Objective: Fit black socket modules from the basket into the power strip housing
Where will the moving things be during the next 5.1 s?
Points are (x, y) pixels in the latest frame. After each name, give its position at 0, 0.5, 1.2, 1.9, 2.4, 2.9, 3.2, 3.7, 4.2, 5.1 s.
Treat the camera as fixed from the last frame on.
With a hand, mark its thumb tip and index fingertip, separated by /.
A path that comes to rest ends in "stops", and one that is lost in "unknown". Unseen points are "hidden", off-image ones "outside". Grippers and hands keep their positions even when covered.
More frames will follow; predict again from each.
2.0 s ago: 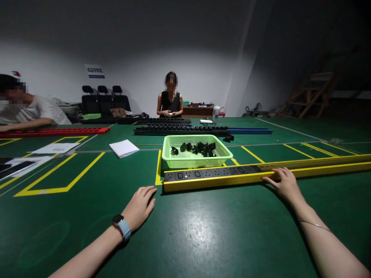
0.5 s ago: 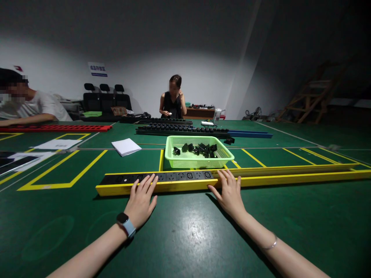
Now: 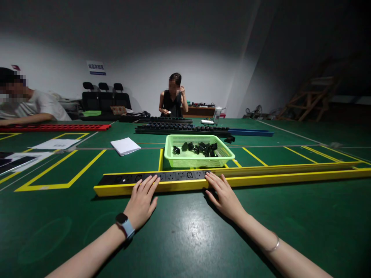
right hand: (209, 191)/(205, 177) (215, 186)/(208, 176) (214, 186)/(209, 176) (213, 184)/(210, 177) (209, 192)/(204, 179) (206, 196)/(199, 184) (206, 195)/(199, 184) (207, 193)/(200, 184) (206, 192)/(202, 185) (207, 193)/(198, 183)

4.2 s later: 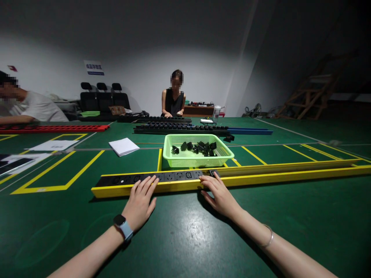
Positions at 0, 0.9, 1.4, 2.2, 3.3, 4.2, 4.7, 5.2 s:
right hand: (205, 192)/(201, 185) (206, 193)/(197, 183) (206, 190)/(199, 180) (206, 194)/(196, 182) (206, 188)/(198, 181) (200, 188)/(193, 177) (199, 187)/(195, 177) (198, 185)/(195, 177)

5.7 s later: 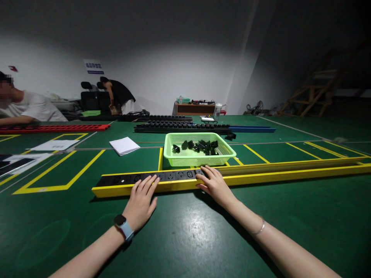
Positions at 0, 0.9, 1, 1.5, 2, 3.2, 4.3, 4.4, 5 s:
yellow power strip housing with black sockets: (229, 175) (229, 175) (229, 175) (228, 176) (228, 176) (229, 176) (229, 176) (229, 176) (249, 172)
right hand: (199, 184)/(197, 176) (199, 184)/(197, 176) (199, 184)/(197, 176) (199, 184)/(198, 176) (199, 184)/(198, 177) (199, 184)/(203, 181) (197, 183)/(197, 181) (197, 183)/(196, 181) (223, 177)/(221, 174)

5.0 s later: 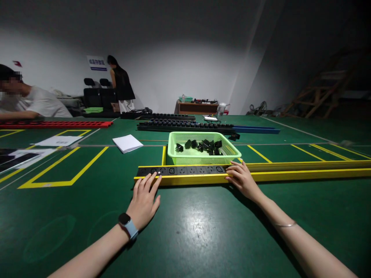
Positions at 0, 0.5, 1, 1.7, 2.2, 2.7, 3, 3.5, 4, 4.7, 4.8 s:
right hand: (227, 178)/(226, 174) (248, 168)/(248, 164) (246, 167)/(247, 162) (250, 166)/(248, 162) (237, 169)/(247, 160) stops

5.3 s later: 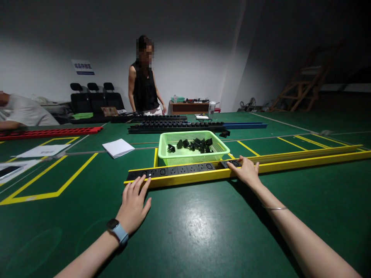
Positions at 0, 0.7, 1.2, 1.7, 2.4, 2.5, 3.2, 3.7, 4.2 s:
right hand: (228, 163)/(237, 160) (228, 163)/(237, 160) (225, 165)/(239, 157) (223, 164)/(235, 160) (223, 164)/(236, 158) (224, 163)/(236, 159) (221, 167)/(221, 161) (208, 176)/(203, 165) (209, 176)/(205, 164)

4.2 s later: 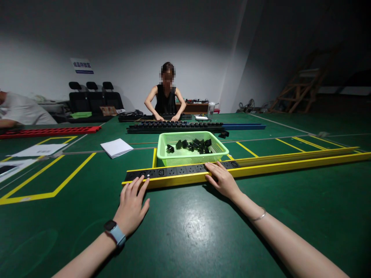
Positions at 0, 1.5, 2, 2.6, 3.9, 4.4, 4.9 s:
right hand: (208, 176)/(204, 165) (207, 176)/(205, 174) (208, 169)/(210, 178) (215, 168)/(218, 176) (211, 176)/(204, 170) (215, 173)/(209, 169) (215, 171)/(211, 168)

